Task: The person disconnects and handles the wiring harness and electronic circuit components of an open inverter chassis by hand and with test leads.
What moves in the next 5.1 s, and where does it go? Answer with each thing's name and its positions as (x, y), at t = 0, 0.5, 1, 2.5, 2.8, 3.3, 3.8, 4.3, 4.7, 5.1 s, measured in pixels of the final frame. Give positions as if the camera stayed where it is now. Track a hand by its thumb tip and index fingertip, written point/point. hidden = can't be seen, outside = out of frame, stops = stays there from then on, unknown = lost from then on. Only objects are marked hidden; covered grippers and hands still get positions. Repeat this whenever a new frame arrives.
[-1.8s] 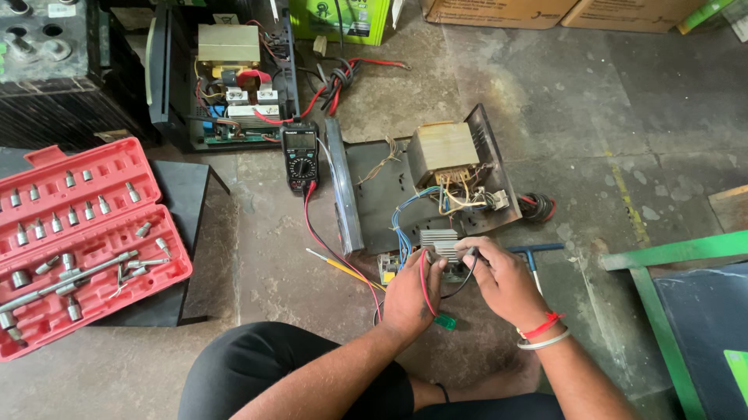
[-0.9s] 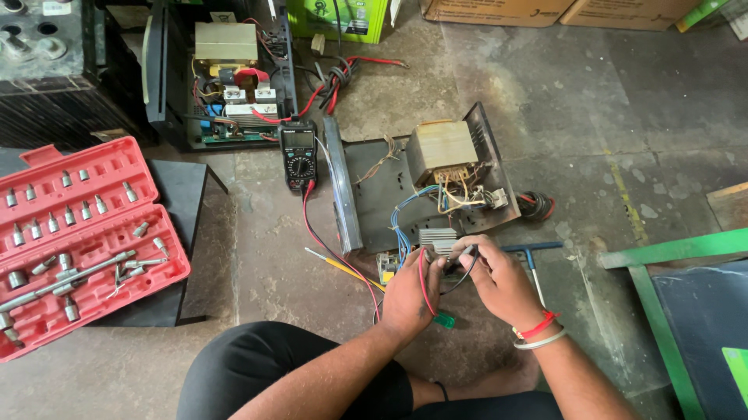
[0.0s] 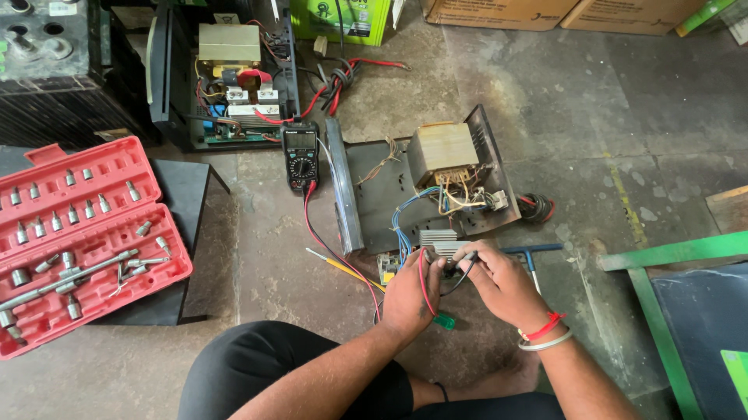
red multimeter test probe: (425, 255) (424, 254) (423, 252) (423, 252) (417, 252) (404, 296) (404, 302) (357, 247) (340, 239) (376, 296)
black multimeter test probe: (465, 257) (464, 255) (463, 262) (464, 290) (486, 273) (482, 265) (487, 258) (526, 234) (515, 228) (488, 275)
left hand: (439, 263)/(436, 261) (440, 261)/(434, 261) (439, 259)/(435, 260) (440, 258)/(439, 259) (439, 257)/(440, 252) (425, 299)/(428, 283) (422, 310)/(424, 290) (341, 278)/(366, 249) (335, 264)/(348, 233) (381, 305)/(379, 295)
right hand: (464, 264)/(460, 258) (466, 263)/(459, 251) (466, 267)/(458, 255) (477, 294)/(462, 286) (485, 282)/(476, 268) (488, 264)/(472, 258) (496, 247)/(490, 243) (525, 255)/(517, 232) (521, 246)/(514, 223) (499, 290)/(488, 275)

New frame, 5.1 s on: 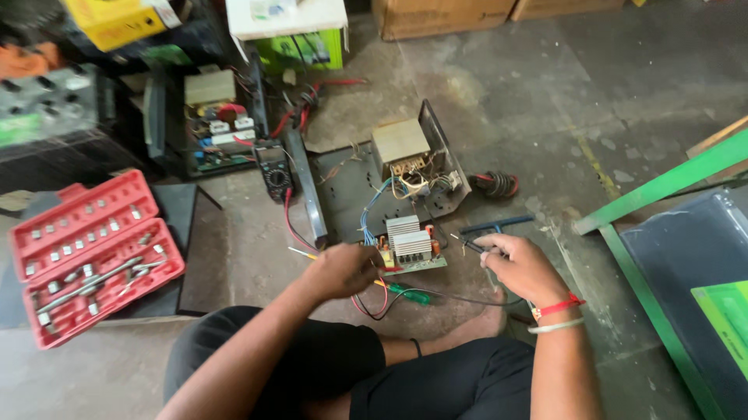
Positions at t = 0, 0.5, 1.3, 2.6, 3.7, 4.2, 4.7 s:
red multimeter test probe: (374, 266) (354, 263) (373, 271) (383, 278) stops
black multimeter test probe: (475, 246) (485, 267) (489, 274) (490, 273) (410, 286) (413, 289) (416, 289)
left hand: (378, 273)/(378, 267) (336, 262)/(333, 267) (356, 272)/(354, 273) (368, 278)/(368, 277) (369, 284)/(367, 280) stops
right hand: (484, 258)/(475, 247) (494, 272)/(488, 261) (497, 277)/(495, 270) (495, 276)/(496, 271) (410, 290)/(409, 278) (414, 294)/(414, 281) (416, 295)/(417, 284)

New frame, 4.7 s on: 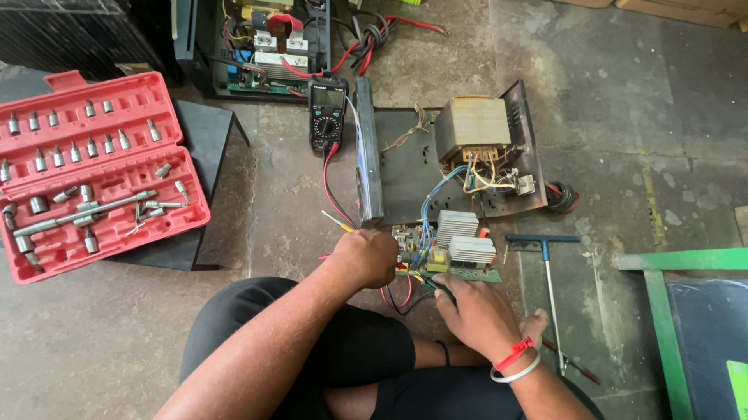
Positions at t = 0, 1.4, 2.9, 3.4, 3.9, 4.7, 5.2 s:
black multimeter test probe: (438, 286) (435, 285) (442, 286) (446, 291) (440, 293) (438, 293) (472, 272)
right hand: (439, 294)/(438, 279) (436, 292)/(436, 279) (444, 294)/(442, 280) (447, 298)/(440, 285) (441, 296)/(435, 284) (440, 298)/(433, 285) (466, 279)/(456, 259)

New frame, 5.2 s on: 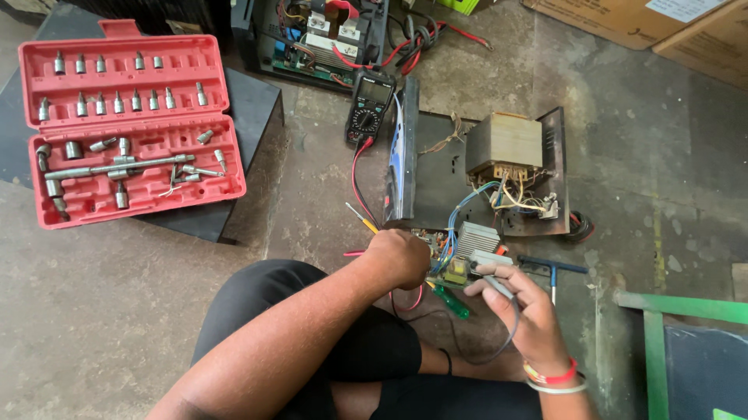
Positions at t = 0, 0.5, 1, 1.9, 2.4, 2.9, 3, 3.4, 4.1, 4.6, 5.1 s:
black multimeter test probe: (496, 283) (461, 275) (454, 275) stops
right hand: (489, 290)/(479, 269) (462, 279)/(458, 268) (457, 282)/(455, 270) stops

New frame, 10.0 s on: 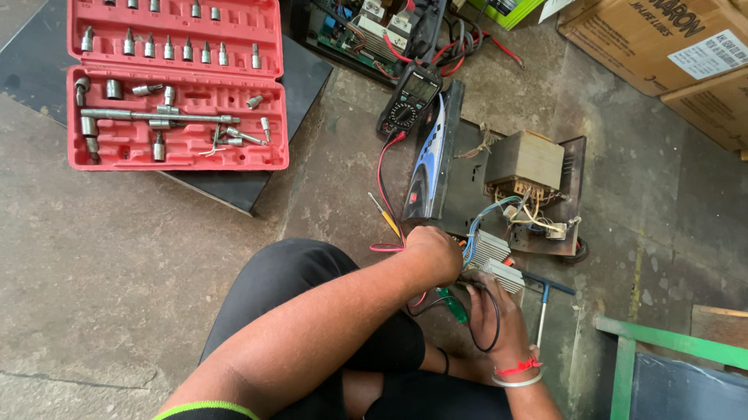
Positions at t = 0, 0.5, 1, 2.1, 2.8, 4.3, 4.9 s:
left hand: (439, 279)/(441, 264) (442, 280)/(443, 264) (446, 279)/(448, 263) (467, 286)/(456, 263) (462, 284)/(457, 263) (458, 284)/(455, 268) (459, 287)/(453, 269)

